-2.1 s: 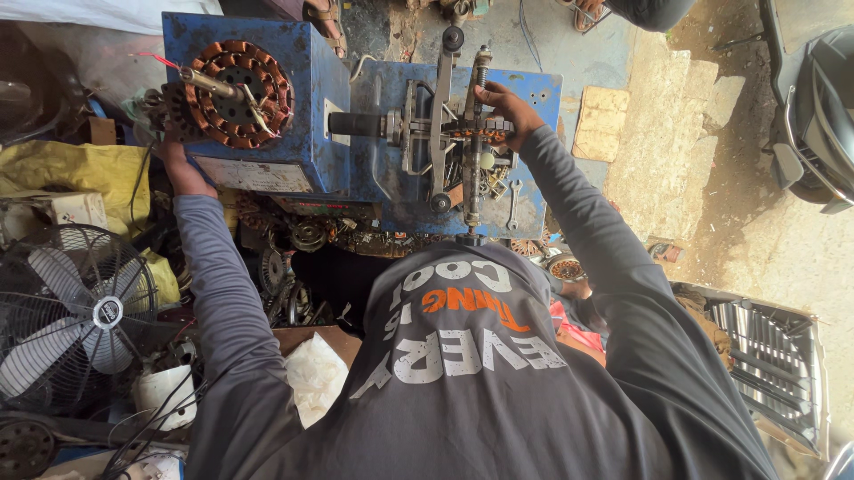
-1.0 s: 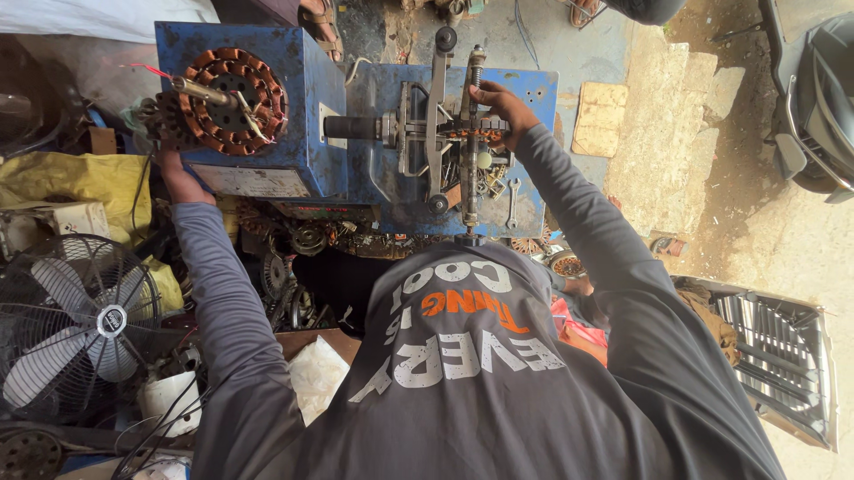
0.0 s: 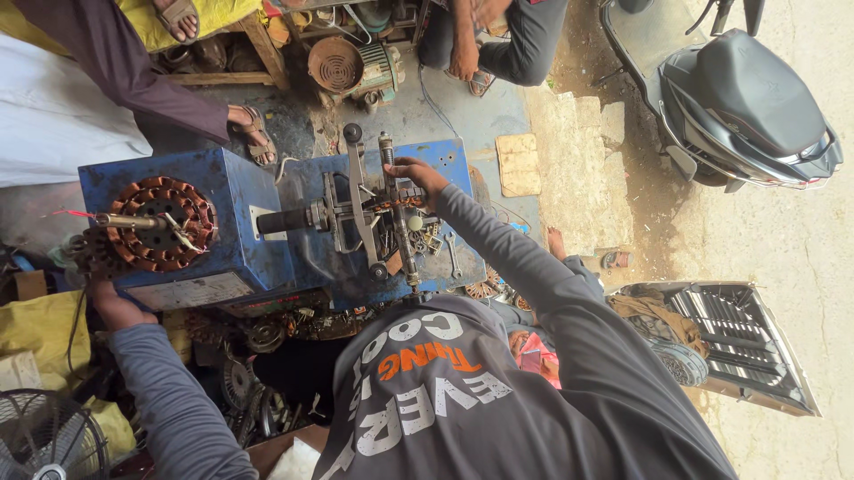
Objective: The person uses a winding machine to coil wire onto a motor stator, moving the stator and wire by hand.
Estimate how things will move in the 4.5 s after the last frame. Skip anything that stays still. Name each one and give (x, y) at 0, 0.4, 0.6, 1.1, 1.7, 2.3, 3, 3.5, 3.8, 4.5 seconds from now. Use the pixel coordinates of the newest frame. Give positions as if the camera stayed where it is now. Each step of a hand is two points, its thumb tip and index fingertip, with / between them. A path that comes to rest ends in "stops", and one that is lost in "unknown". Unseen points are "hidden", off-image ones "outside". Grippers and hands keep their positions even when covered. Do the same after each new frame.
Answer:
left hand: (94, 266)/(104, 246) (91, 267)/(106, 251) (97, 263)/(113, 243) (102, 263)/(117, 250) (106, 260)/(122, 245) (107, 264)/(111, 247) (112, 260)/(124, 248) (107, 258)/(130, 245) (111, 261)/(131, 246) (118, 261)/(130, 252)
right hand: (387, 168)/(389, 163) (389, 170)/(389, 164) (391, 166)/(393, 161) (391, 162)/(391, 158) (394, 161)/(394, 158) (402, 158)/(402, 152) (401, 163)/(399, 157) (395, 164)/(397, 160) (403, 178)/(399, 162) (396, 172)/(397, 166)

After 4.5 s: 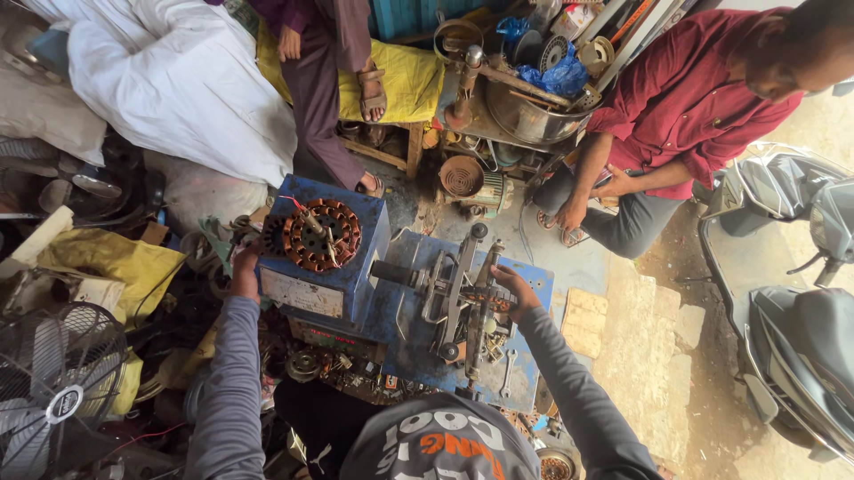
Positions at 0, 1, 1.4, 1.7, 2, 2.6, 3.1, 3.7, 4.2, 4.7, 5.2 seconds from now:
right hand: (498, 269)/(496, 264) (496, 268)/(495, 266) (498, 268)/(498, 266) (497, 277)/(496, 266) (499, 274)/(497, 270) (493, 275)/(492, 260) (493, 268)/(493, 264) (493, 269)/(493, 265) (493, 270)/(492, 265) (492, 274)/(492, 264) (478, 309)/(511, 303)

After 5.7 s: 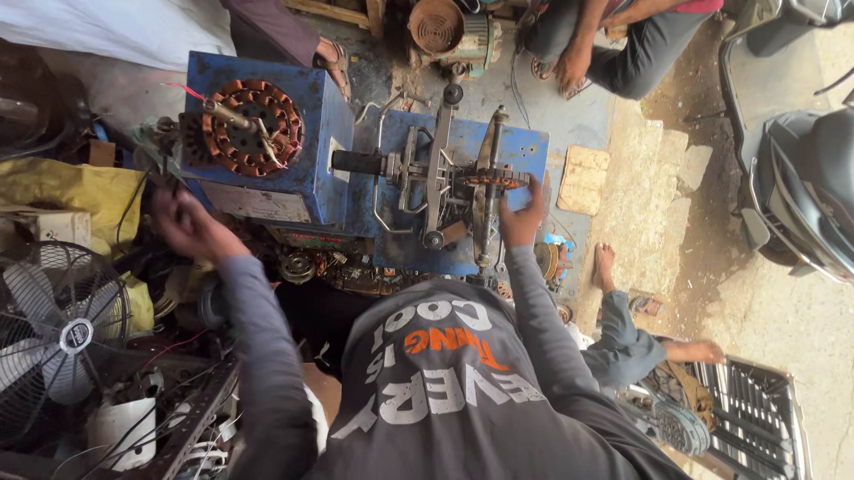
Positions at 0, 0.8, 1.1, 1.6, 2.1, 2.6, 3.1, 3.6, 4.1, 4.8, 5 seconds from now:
left hand: (183, 195)/(173, 188) (477, 156)/(472, 155) (478, 153)/(476, 148) (486, 160)/(490, 156) (486, 166)/(489, 160) (486, 151)/(492, 141) (483, 130)/(485, 138) (477, 139)/(494, 127) (472, 137)/(491, 135) (469, 150)/(491, 143) (203, 140)/(177, 115)
right hand: (498, 195)/(524, 172) (517, 184)/(516, 168) (523, 182)/(521, 164) (495, 183)/(518, 163) (492, 182)/(516, 164) (498, 184)/(516, 166) (516, 172)/(516, 169) (501, 184)/(507, 176) (500, 166)/(493, 158) (492, 161)/(480, 153) (493, 162)/(484, 159)

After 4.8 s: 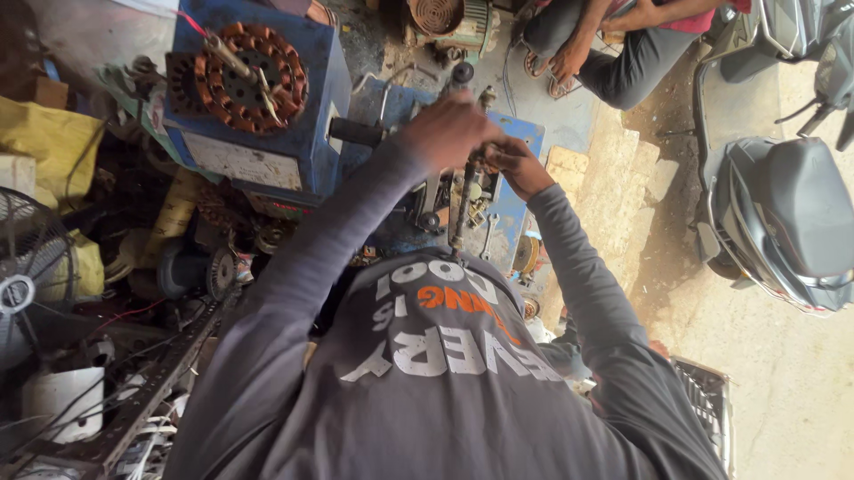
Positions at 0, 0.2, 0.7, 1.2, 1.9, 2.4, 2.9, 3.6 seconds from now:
left hand: (467, 136)/(490, 131) (187, 93)/(159, 61) (140, 101)/(162, 80) (156, 94)/(167, 87) (309, 211)/(316, 207) (350, 202)/(352, 192) (454, 213)/(445, 189) (362, 192)/(351, 178)
right hand: (488, 151)/(476, 141) (489, 151)/(480, 148) (504, 101)/(488, 115) (469, 115)/(472, 115) stops

